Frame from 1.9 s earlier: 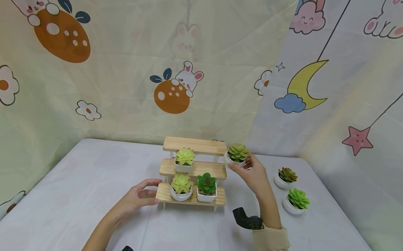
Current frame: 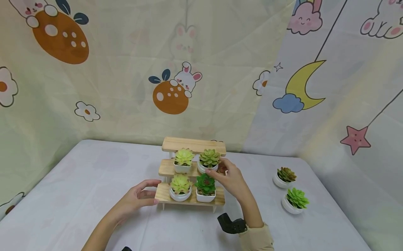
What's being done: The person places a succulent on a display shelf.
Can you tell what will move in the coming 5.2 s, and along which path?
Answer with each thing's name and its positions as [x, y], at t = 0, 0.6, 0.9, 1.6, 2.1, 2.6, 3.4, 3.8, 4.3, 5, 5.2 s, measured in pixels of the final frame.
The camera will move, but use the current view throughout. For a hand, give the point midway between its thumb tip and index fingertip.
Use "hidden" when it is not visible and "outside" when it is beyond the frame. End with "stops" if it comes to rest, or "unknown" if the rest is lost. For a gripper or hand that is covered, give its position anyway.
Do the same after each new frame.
bright green succulent in round white pot: [295, 201] [295, 201] [295, 201] [295, 201] [295, 201] [295, 201] [284, 193] [277, 190] [274, 189] stops
right hand: [212, 166] [226, 163] [240, 163] [280, 170] [309, 178] [307, 184] [284, 193] [280, 193] [275, 192] [272, 192] [271, 193]

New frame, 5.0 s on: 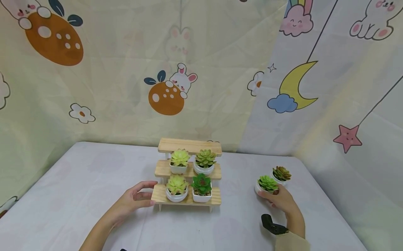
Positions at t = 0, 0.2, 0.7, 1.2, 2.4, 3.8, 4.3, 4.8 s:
bright green succulent in round white pot: [266, 186] [266, 185] [266, 176] [256, 166] [232, 149] [191, 132] [188, 137] [184, 136]
right hand: [268, 191] [267, 192] [266, 183] [255, 171] [231, 153] [192, 140] [189, 145] [184, 138]

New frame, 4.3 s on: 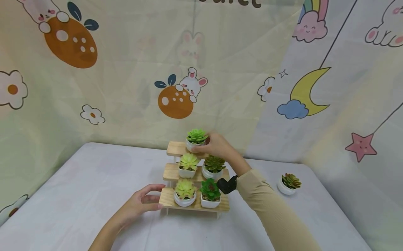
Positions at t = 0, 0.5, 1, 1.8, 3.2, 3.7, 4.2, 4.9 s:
right hand: [198, 149] [193, 142] [195, 142] [230, 151] [297, 180] [299, 183] [296, 185] [293, 187]

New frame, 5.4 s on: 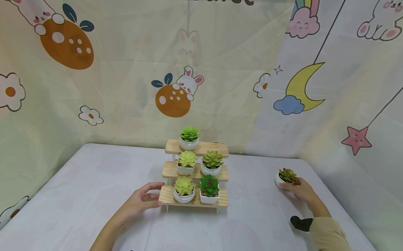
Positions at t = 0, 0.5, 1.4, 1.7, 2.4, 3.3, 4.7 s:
reddish-brown succulent in round white pot: [286, 178] [286, 178] [270, 161] [262, 156] [246, 147] [229, 143] [214, 137]
right hand: [291, 182] [290, 181] [271, 163] [264, 159] [246, 150] [231, 146] [217, 142]

